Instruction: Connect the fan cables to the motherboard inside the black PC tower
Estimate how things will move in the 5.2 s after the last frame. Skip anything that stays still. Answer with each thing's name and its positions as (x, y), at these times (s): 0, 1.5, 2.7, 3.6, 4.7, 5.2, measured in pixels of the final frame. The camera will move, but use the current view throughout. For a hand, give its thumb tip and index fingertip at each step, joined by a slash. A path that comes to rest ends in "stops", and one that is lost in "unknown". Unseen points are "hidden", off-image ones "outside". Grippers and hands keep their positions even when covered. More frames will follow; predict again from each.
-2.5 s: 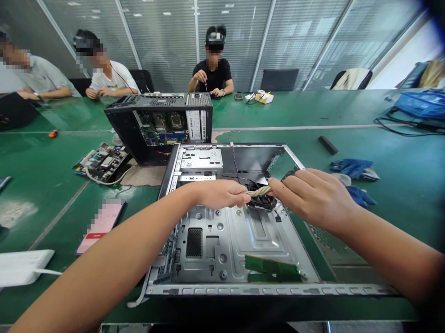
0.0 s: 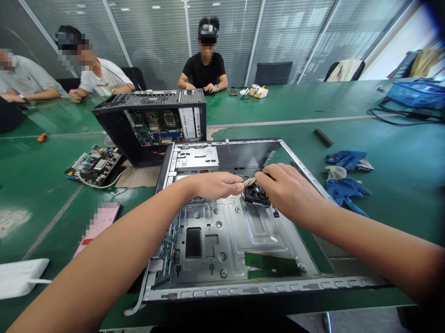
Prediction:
right hand: (268, 182)/(261, 188) (250, 191)/(265, 205) (247, 190)/(262, 205) stops

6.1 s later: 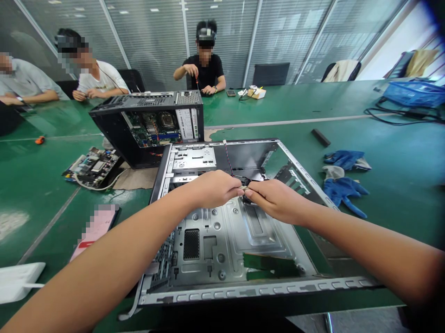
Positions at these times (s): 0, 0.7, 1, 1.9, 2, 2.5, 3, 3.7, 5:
bundle of yellow and black cables with connectors: (245, 191) (249, 197) (249, 200) (247, 196) (244, 194) (243, 193) (244, 189) (241, 190) (238, 176)
left hand: (242, 192)/(230, 198) (243, 202)/(235, 202) (237, 206)/(236, 206) (242, 201)/(234, 204) (243, 199)/(233, 202) (237, 200)/(231, 209) (239, 196)/(230, 203) (238, 197)/(229, 204) (236, 179)/(228, 189)
right hand: (245, 193)/(257, 202) (251, 206)/(259, 208) (250, 210)/(258, 217) (244, 205)/(246, 209) (245, 200)/(247, 205) (250, 190)/(254, 194) (250, 189)/(253, 196) (261, 192)/(252, 194) (243, 180)/(245, 181)

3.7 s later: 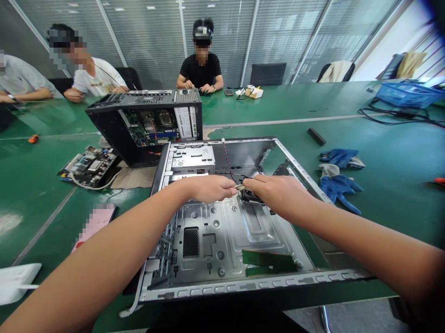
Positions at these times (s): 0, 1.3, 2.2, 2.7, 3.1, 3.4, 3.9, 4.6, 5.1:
bundle of yellow and black cables with connectors: (241, 188) (237, 173) (236, 186) (239, 198) (237, 192) (237, 192) (235, 181) (236, 185) (236, 186)
left hand: (237, 194)/(229, 201) (235, 176)/(227, 186) (232, 190)/(225, 196) (230, 199)/(225, 205) (230, 198)/(224, 202) (232, 199)/(227, 205) (236, 191)/(229, 195) (241, 193)/(226, 194) (235, 191)/(225, 195)
right hand: (259, 190)/(251, 192) (242, 177)/(244, 178) (238, 187)/(249, 192) (237, 205)/(260, 209) (236, 200)/(251, 202) (240, 195)/(243, 197) (246, 182)/(244, 189) (246, 187)/(240, 189) (243, 187)/(246, 194)

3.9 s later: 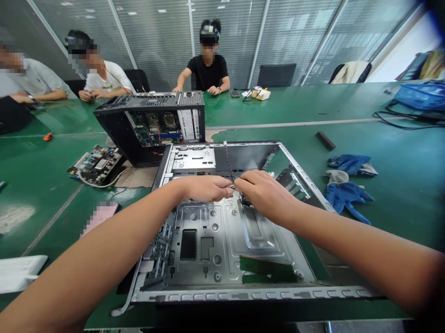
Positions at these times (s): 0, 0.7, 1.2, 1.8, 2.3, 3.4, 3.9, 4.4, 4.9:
bundle of yellow and black cables with connectors: (234, 186) (233, 190) (234, 191) (233, 188) (231, 191) (232, 194) stops
left hand: (234, 196)/(226, 199) (238, 198)/(223, 199) (233, 196)/(223, 199) (235, 196)/(224, 199) (233, 200)/(227, 204) (227, 206)/(221, 204) (227, 201)/(220, 204) (226, 198)/(220, 203) (226, 203)/(221, 209)
right hand: (245, 187)/(242, 194) (244, 193)/(238, 194) (241, 192)/(244, 199) (245, 188)/(241, 194) (240, 194)/(236, 197) (246, 196)/(239, 201) (242, 196)/(241, 198) (237, 193)/(238, 197) (239, 198)/(243, 203)

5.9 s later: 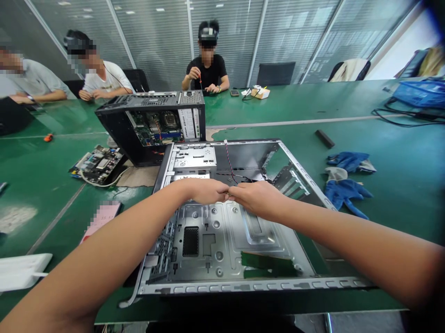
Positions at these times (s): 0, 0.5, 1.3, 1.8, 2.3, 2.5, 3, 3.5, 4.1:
left hand: (227, 201)/(228, 204) (224, 200)/(218, 206) (223, 204)/(222, 208) (224, 198)/(218, 205) (224, 198)/(222, 202) (222, 199)/(220, 202) (223, 206)/(216, 210) (221, 207)/(214, 208) (224, 200)/(217, 205)
right hand: (232, 196)/(235, 197) (233, 193)/(237, 199) (232, 205)/(234, 201) (243, 194)/(234, 196) (234, 197)/(234, 198) (227, 194)/(235, 203) (231, 205)/(231, 203) (237, 200)/(235, 203) (230, 196)/(238, 206)

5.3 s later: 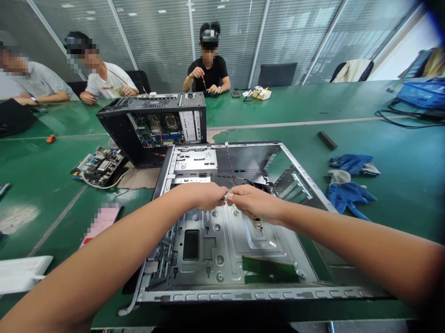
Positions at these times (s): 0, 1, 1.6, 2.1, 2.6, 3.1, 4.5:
left hand: (223, 205)/(219, 203) (223, 204)/(220, 200) (215, 204)/(213, 208) (218, 203)/(215, 207) (214, 205)/(214, 209) (211, 206)/(218, 203) (210, 201)/(209, 204)

